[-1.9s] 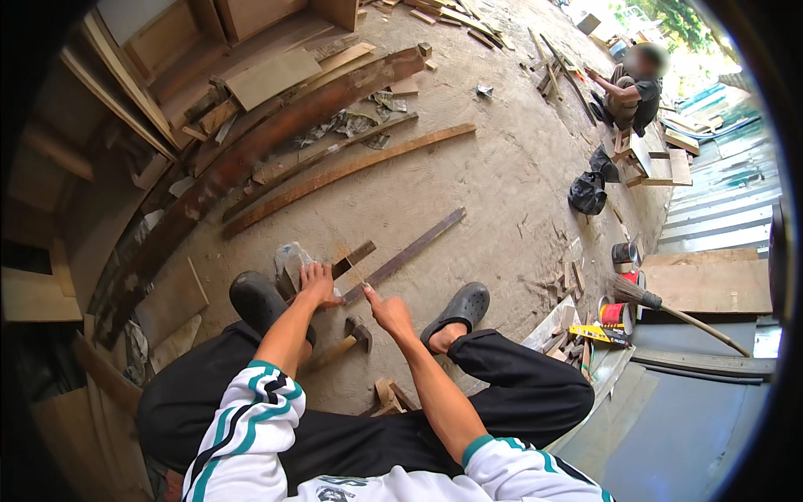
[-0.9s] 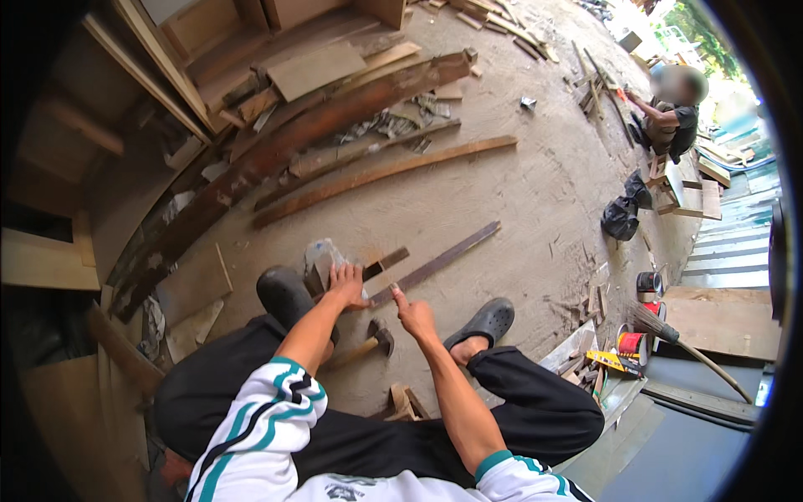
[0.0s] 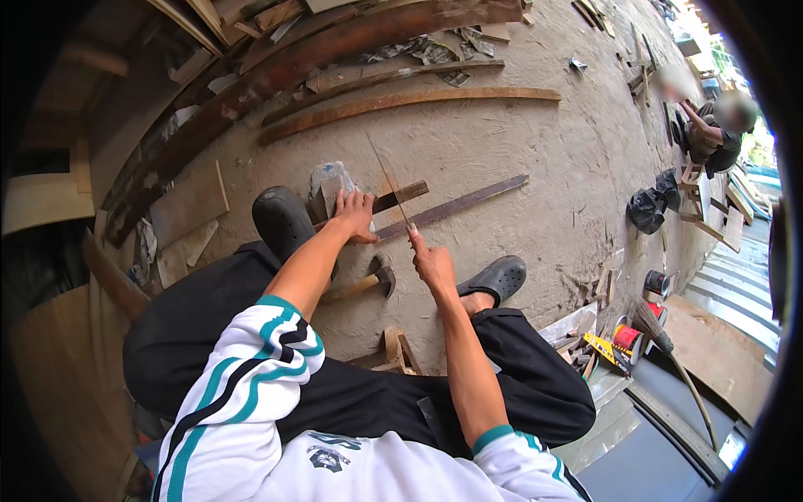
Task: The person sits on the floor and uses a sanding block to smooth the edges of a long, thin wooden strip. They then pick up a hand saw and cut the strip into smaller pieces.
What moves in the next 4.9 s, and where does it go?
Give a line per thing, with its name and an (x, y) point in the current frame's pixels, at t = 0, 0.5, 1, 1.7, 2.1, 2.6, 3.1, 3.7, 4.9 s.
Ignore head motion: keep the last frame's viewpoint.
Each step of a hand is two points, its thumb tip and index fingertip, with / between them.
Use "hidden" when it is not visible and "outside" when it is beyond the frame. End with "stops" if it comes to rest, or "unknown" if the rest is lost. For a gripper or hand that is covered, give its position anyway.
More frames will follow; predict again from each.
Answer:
hand saw with wooden handle: (399, 202) (397, 197) (397, 206) (415, 246) (418, 257) (413, 249) (407, 240) (418, 255) (418, 236)
right hand: (415, 237)/(419, 273) (411, 232)/(415, 269) (412, 245)/(416, 279) (431, 278)/(438, 312) (431, 292)/(438, 327) (429, 279)/(436, 316) (420, 269)/(424, 304) (435, 287)/(439, 320) (435, 269)/(441, 298)

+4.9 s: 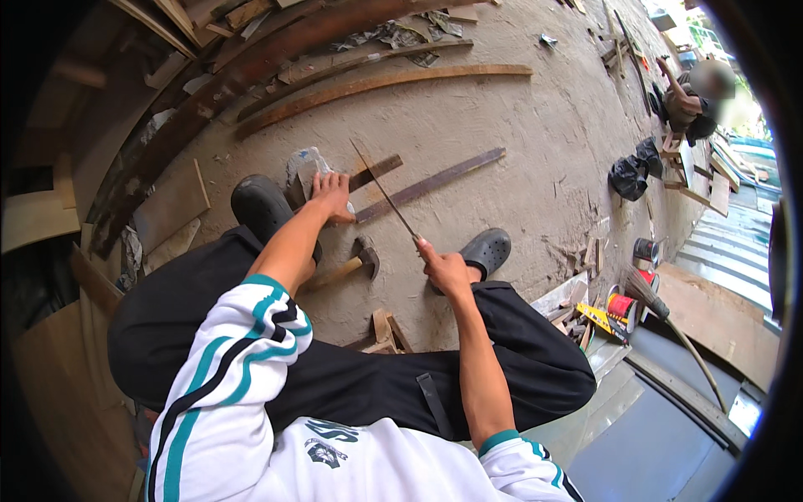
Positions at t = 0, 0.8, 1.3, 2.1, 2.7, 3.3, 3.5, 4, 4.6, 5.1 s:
hand saw with wooden handle: (398, 212) (384, 219) (383, 215) (385, 213) (392, 207) (381, 203) (394, 227) (392, 228) (380, 189) (386, 204)
left hand: (351, 220)/(344, 174) (349, 195)/(343, 186) stops
right hand: (418, 243)/(427, 274) (402, 254)/(401, 272) (408, 253)/(404, 276) (404, 238)/(410, 268) (418, 236)/(420, 262) (400, 238)/(405, 261) (414, 257)/(417, 285) (415, 267)/(417, 297) (398, 227)/(402, 254) (407, 238)/(410, 263)

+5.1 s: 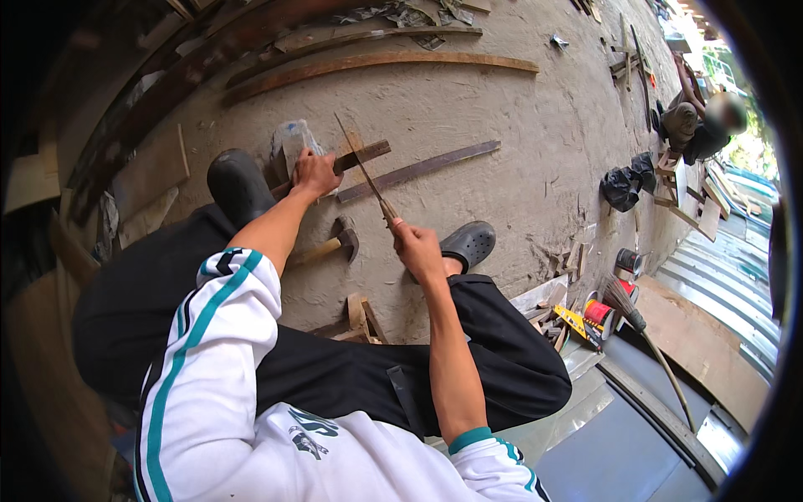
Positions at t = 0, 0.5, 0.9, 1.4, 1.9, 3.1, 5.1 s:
hand saw with wooden handle: (374, 187) (365, 173) (362, 172) (377, 199) (379, 209) (370, 199) (377, 212)
right hand: (392, 224)/(392, 251) (377, 207)/(379, 235) (378, 216)/(380, 242) (402, 246)/(403, 269) (394, 247)/(393, 275) (388, 244)/(393, 272) (392, 252)/(393, 273)

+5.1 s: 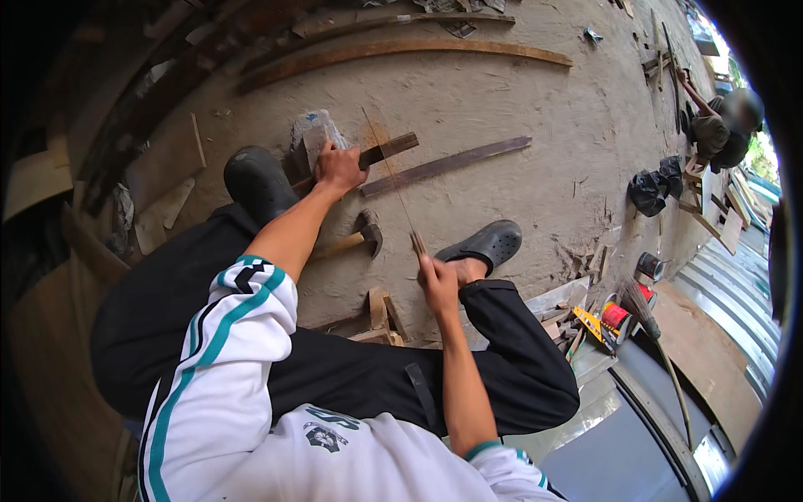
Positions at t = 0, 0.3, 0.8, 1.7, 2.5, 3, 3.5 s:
hand saw with wooden handle: (403, 206) (376, 150) (376, 136) (391, 142) (410, 184) (405, 179) (404, 176)
short dark wooden strip: (358, 162) (352, 158) (338, 155) (349, 154) (359, 164) stops
left hand: (366, 168)/(353, 160) (360, 169)/(350, 155) (325, 186)/(299, 151) (315, 173)/(309, 156) (377, 169)/(370, 145) (378, 164)/(371, 155) (373, 166)/(365, 157)
right hand: (416, 248)/(417, 269) (387, 173)/(389, 200) (389, 160)/(387, 185) (406, 170)/(399, 194) (429, 214)/(425, 238) (418, 209)/(417, 234) (421, 209)/(422, 238)

